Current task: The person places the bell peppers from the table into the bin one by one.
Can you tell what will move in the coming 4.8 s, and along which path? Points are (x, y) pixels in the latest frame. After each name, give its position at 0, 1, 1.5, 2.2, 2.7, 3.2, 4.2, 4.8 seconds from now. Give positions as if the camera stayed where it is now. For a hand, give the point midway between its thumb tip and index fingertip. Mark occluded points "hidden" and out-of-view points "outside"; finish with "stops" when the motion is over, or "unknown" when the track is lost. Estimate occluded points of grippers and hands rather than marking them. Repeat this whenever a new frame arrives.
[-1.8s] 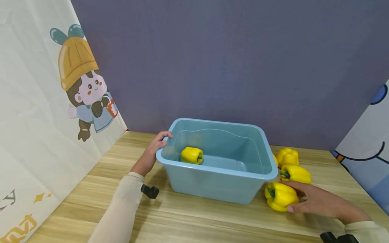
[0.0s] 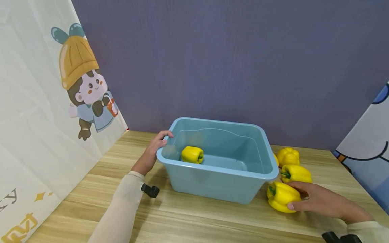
yellow bell pepper: (283, 197) (286, 194) (288, 188) (290, 183) (292, 180) (293, 177) (296, 174) (296, 168)
right hand: (290, 196) (292, 192) (293, 187) (296, 181) (299, 178) (300, 175) (304, 171) (305, 165)

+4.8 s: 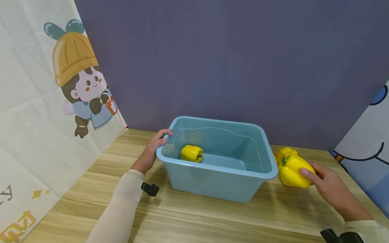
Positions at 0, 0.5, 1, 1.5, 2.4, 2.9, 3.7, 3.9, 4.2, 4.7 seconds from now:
yellow bell pepper: (296, 171) (297, 169) (303, 172) (305, 164) (300, 161) (292, 155) (278, 150) (275, 149) (271, 146) (265, 146)
right hand: (305, 169) (306, 167) (313, 171) (315, 162) (312, 159) (303, 153) (290, 149) (286, 148) (280, 145) (274, 145)

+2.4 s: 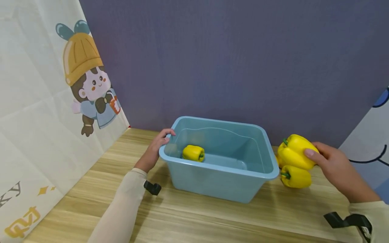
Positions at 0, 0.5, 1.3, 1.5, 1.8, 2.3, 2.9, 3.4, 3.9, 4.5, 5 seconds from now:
yellow bell pepper: (298, 152) (291, 147) (279, 142) (277, 141) (272, 139) (267, 139) (260, 139) (253, 136) (252, 133) (248, 132) (244, 129)
right hand: (308, 150) (301, 144) (290, 141) (286, 140) (281, 138) (275, 138) (264, 138) (257, 135) (257, 133) (252, 130) (248, 128)

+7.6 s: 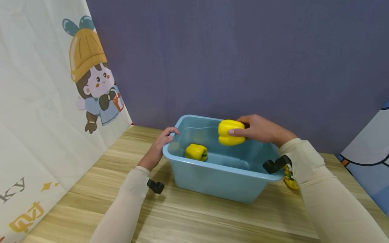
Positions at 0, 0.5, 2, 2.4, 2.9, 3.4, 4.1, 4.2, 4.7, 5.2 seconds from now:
yellow bell pepper: (232, 132) (232, 133) (244, 165) stops
right hand: (234, 132) (234, 133) (237, 129) (242, 126) (255, 126) (269, 128) (281, 136) (282, 137) (287, 144) (294, 151)

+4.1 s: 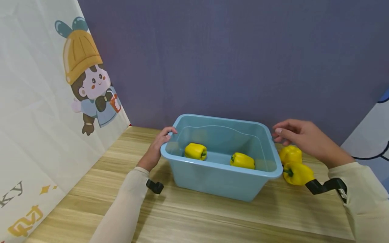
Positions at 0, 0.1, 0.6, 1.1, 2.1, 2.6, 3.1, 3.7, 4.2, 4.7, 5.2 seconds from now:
right hand: (279, 130) (280, 132) (285, 138) (292, 145) (296, 154) (301, 156) (309, 157) (314, 159) (316, 162) (317, 164) (314, 166)

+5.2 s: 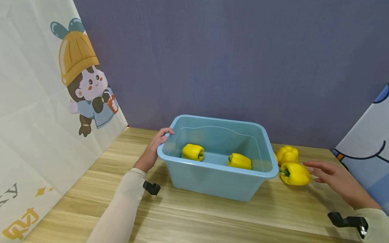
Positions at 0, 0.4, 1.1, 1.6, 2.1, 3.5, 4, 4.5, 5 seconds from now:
right hand: (311, 166) (306, 167) stops

